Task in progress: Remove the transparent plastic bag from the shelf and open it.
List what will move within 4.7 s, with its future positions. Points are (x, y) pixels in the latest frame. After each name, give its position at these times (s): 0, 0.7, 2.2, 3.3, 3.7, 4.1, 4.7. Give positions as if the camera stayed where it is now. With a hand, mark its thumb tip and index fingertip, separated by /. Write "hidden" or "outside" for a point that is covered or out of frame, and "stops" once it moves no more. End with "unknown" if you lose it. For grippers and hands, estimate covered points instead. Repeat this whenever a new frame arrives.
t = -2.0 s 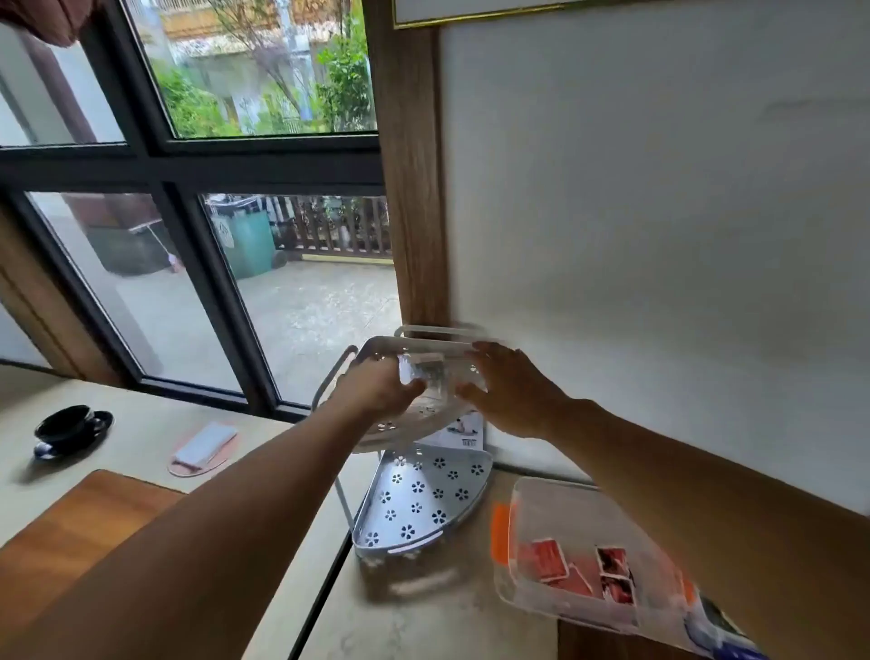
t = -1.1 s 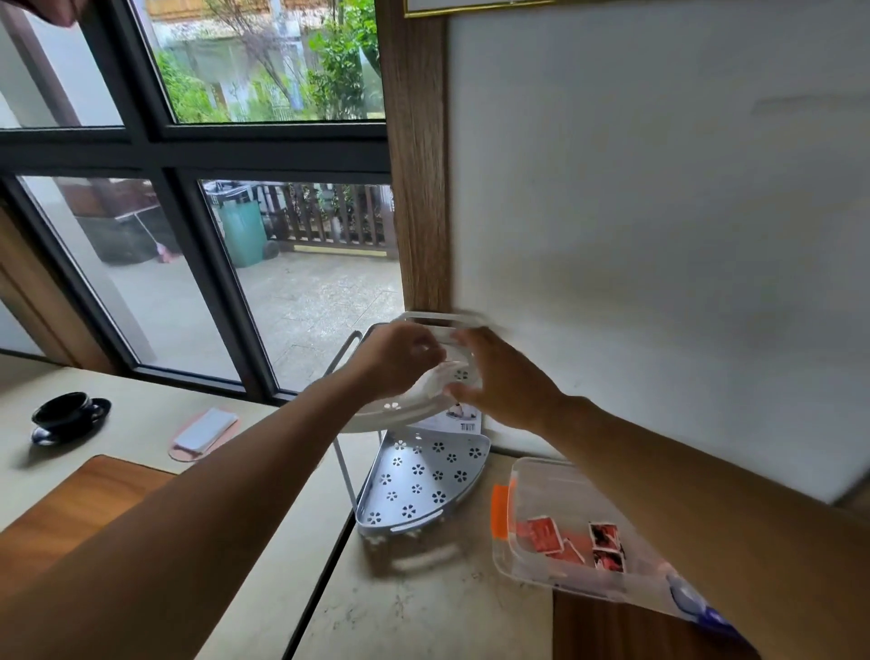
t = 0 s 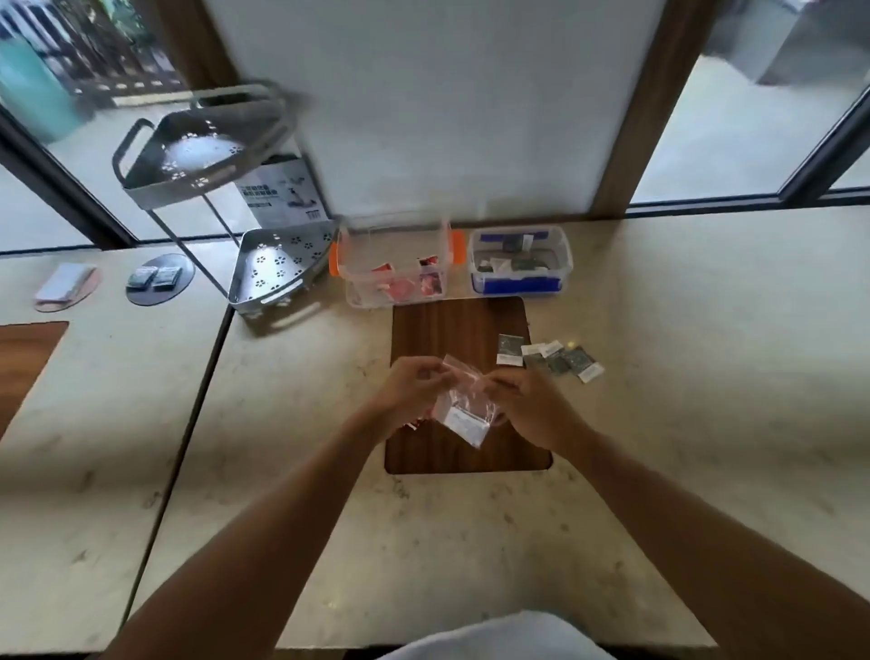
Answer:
transparent zip bag: (465, 400) (497, 445) (498, 476) (502, 484) (506, 482) (509, 478) (479, 425)
small bunch of green and white sachets: (466, 425) hidden hidden (496, 489) (491, 475) (486, 462) (478, 444)
left hand: (454, 375)/(460, 382) (493, 435)/(476, 437) (502, 479)/(506, 484) (471, 472)/(476, 470) (508, 539)/(496, 465) (511, 510)/(502, 469) (500, 447)/(481, 437)
right hand: (480, 382)/(476, 392) (499, 435)/(496, 444) (503, 473)/(496, 475) (525, 474)/(519, 478) (527, 474)/(522, 477) (532, 470)/(532, 458) (514, 446)/(506, 430)

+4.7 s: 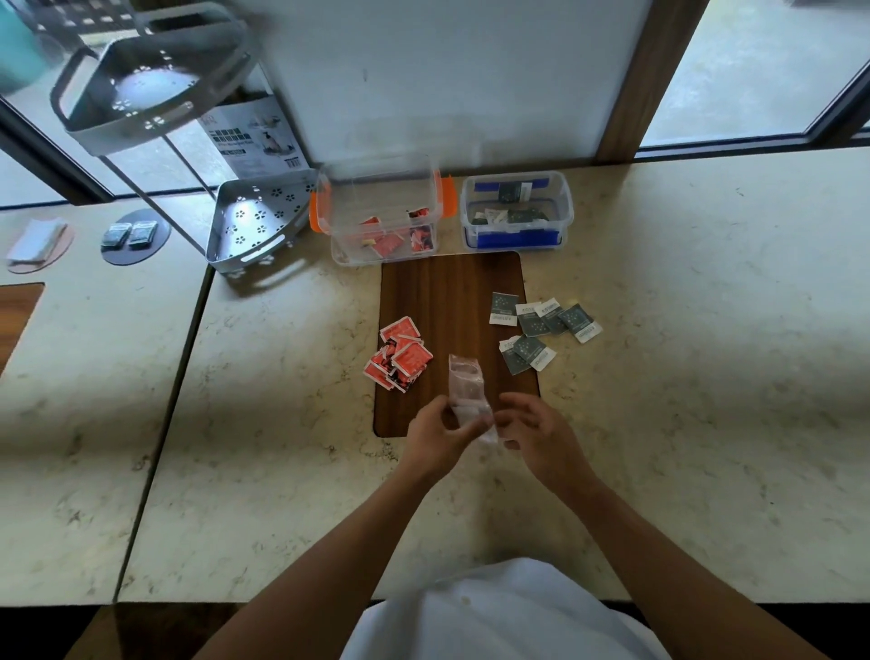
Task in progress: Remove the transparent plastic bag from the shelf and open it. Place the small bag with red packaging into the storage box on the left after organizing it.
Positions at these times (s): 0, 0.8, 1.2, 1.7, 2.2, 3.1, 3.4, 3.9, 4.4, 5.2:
transparent zip bag: (469, 392) (506, 235) (512, 208) (520, 212) (513, 214) (459, 246) (480, 298) (662, 457) (684, 491) (698, 514)
small bunch of green and white sachets: (470, 410) (505, 263) (511, 227) (512, 219) stops
left hand: (490, 415)/(471, 404) (494, 255)/(499, 265) (504, 218)/(500, 236) (508, 203)/(506, 219) (502, 210)/(501, 219) (436, 233)/(449, 239) (454, 295)/(464, 309) (552, 430)/(555, 442) (575, 484)/(577, 492) (686, 523)/(659, 537)
right hand: (505, 413)/(498, 397) (516, 249)/(514, 246) (526, 221)/(519, 227) (535, 209)/(536, 202) (530, 224)/(530, 211) (490, 249)/(486, 255) (522, 304)/(516, 312) (708, 479)/(699, 474) (722, 510)/(720, 512) (732, 536)/(739, 535)

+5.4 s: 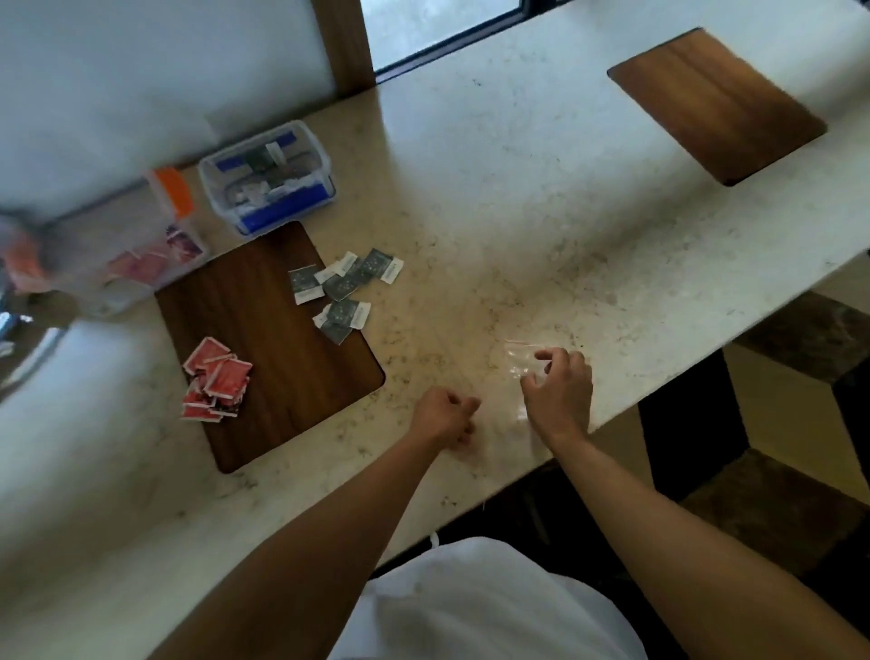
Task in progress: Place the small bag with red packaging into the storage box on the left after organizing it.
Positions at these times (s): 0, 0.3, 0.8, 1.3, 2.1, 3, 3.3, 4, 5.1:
transparent zip bag: (521, 376) (528, 352) stops
red sachet: (227, 378) (227, 378) (227, 378) (234, 385) (228, 430) (205, 444) (199, 442) hidden hidden
red sachet: hidden hidden hidden (224, 371) (224, 371) (224, 380) (230, 408) (197, 448) (182, 446)
left hand: (468, 395)/(465, 415) (342, 395)/(350, 411) (212, 434)/(222, 443) (197, 410)/(221, 414) (213, 425)/(218, 418) (171, 417)/(218, 408) (153, 424)/(212, 404) (177, 430)/(206, 420) (138, 423)/(188, 412)
right hand: (520, 373)/(526, 359) (386, 364)/(385, 361) (241, 392)/(249, 388) (228, 398)/(241, 372) (228, 413)/(233, 415) (225, 372)/(226, 371) (236, 401)/(241, 395) (200, 455)/(227, 459) (198, 386)/(208, 375)

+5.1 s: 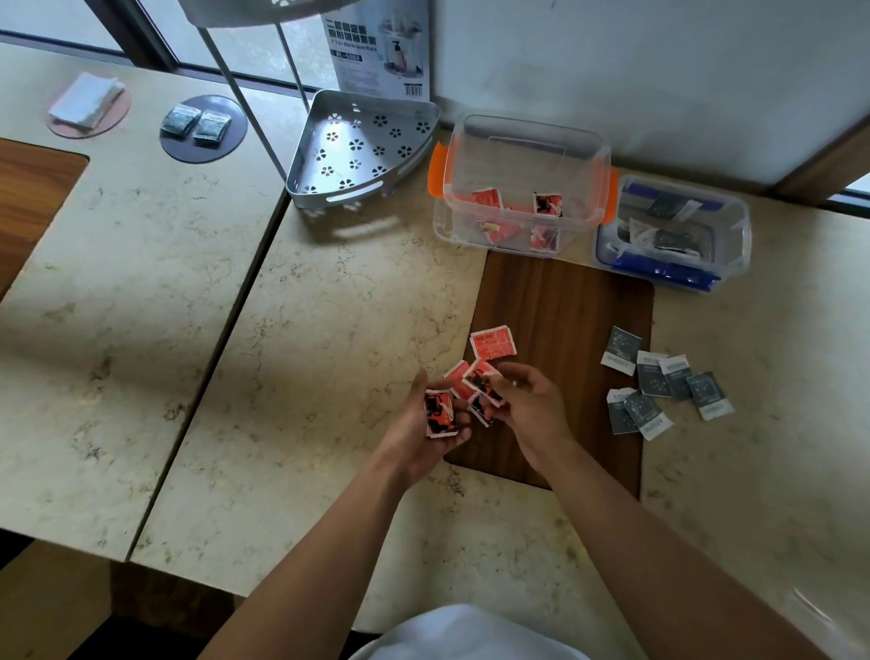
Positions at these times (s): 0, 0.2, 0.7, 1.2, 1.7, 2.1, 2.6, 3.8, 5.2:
red sachet: (487, 382) (455, 414) (439, 420) (442, 425) hidden hidden hidden hidden hidden
red sachet: (480, 408) (482, 408) (487, 406) (490, 420) (433, 420) (427, 416) (430, 426) hidden hidden
red sachet: (458, 378) (458, 378) (458, 378) (458, 378) (462, 379) (456, 384) (469, 405) (450, 386) hidden
red sachet: (493, 343) (493, 343) (493, 343) (493, 343) (493, 343) (493, 343) (493, 343) (499, 357) (518, 205)
left hand: (428, 369)/(464, 390) (463, 384)/(478, 392) (447, 389)/(458, 397) (434, 368)/(466, 409) (440, 389)/(449, 399) (426, 370)/(453, 392) (465, 409)/(465, 405) (438, 342)/(468, 364) (519, 175)/(518, 179)
right hand: (491, 377)/(498, 369) (454, 398)/(458, 403) (485, 416)/(501, 373) (490, 397)/(483, 402) (458, 388)/(475, 367) (459, 395)/(462, 391) (484, 392)/(480, 375) (512, 346)/(501, 363) (527, 192)/(534, 184)

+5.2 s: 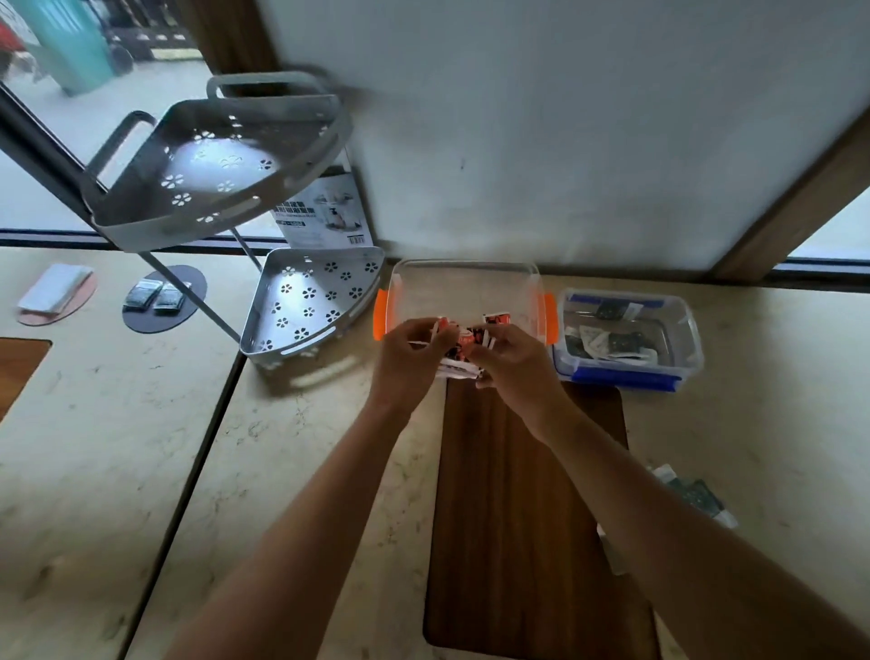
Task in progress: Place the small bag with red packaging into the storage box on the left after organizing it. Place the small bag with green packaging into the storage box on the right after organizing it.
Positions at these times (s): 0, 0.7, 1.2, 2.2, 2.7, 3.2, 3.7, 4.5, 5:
red sachet: (461, 348) (465, 321) stops
green and white sachet: (646, 550) (646, 550) (646, 550) (646, 550) (652, 548) (643, 573) (575, 584) hidden hidden
green and white sachet: (617, 545) (617, 545) (617, 545) (617, 545) (617, 545) (617, 545) (616, 540) (591, 600) (588, 589)
left hand: (453, 328)/(454, 328) (450, 295)/(446, 301) (453, 302)/(454, 294) (568, 544)/(579, 538) (597, 564)/(604, 557) (636, 564)/(626, 561) (568, 545)/(577, 543) (563, 521)/(625, 572) (564, 517)/(611, 562)
right hand: (463, 344)/(471, 330) (474, 313)/(484, 315) (489, 296)/(491, 302) (675, 583)/(673, 573) (650, 560)/(666, 531) (653, 580)/(651, 555) (614, 551)/(635, 526) (588, 577)/(576, 550) (587, 571)/(583, 549)

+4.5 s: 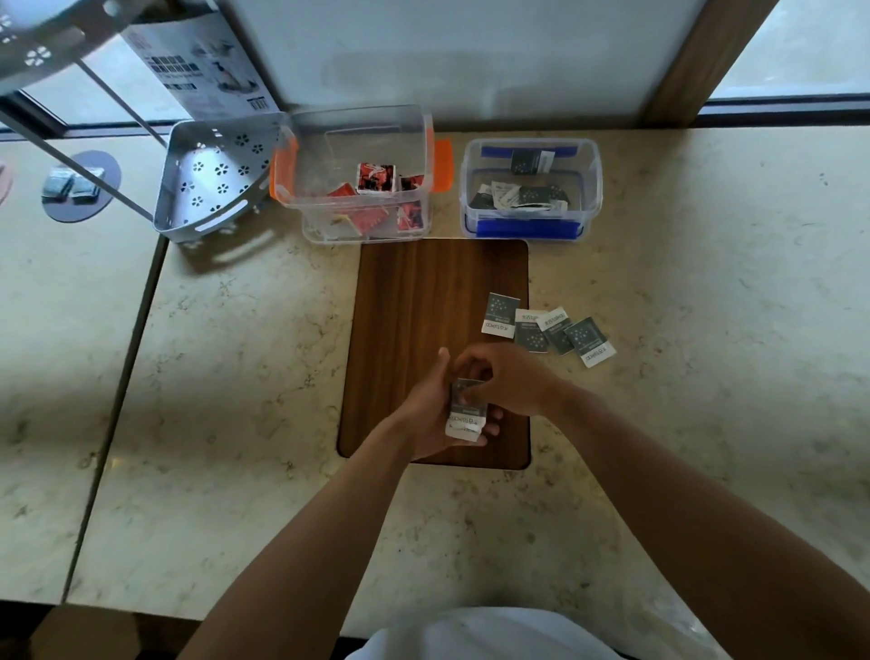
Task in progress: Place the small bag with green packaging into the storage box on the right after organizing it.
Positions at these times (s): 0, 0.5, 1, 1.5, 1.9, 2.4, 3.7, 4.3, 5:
green and white sachet: (466, 410) (468, 404) (449, 386) hidden hidden hidden hidden hidden hidden
green and white sachet: (500, 314) (500, 314) (491, 321) (480, 376) (480, 367) (467, 367) hidden hidden hidden
green and white sachet: (530, 331) (530, 331) (530, 331) (530, 331) (522, 338) (499, 354) (470, 364) (467, 376) hidden
green and white sachet: (557, 328) (557, 328) (557, 328) (557, 328) hidden hidden (543, 338) (494, 336) (491, 354)
left hand: (444, 349)/(500, 389) (448, 348)/(494, 384) (439, 341)/(463, 362) (472, 328)/(497, 350) (473, 323)/(497, 343) (445, 318)/(480, 345) (456, 319)/(486, 338) (442, 327)/(485, 351) (486, 353)/(492, 345)
right hand: (460, 391)/(455, 372) (461, 387)/(462, 372) (486, 325)/(499, 300) (477, 350)/(480, 346) (522, 344)/(516, 318) (499, 328)/(502, 321) (533, 334)/(546, 317) (508, 322)/(504, 322) (496, 356)/(499, 352)

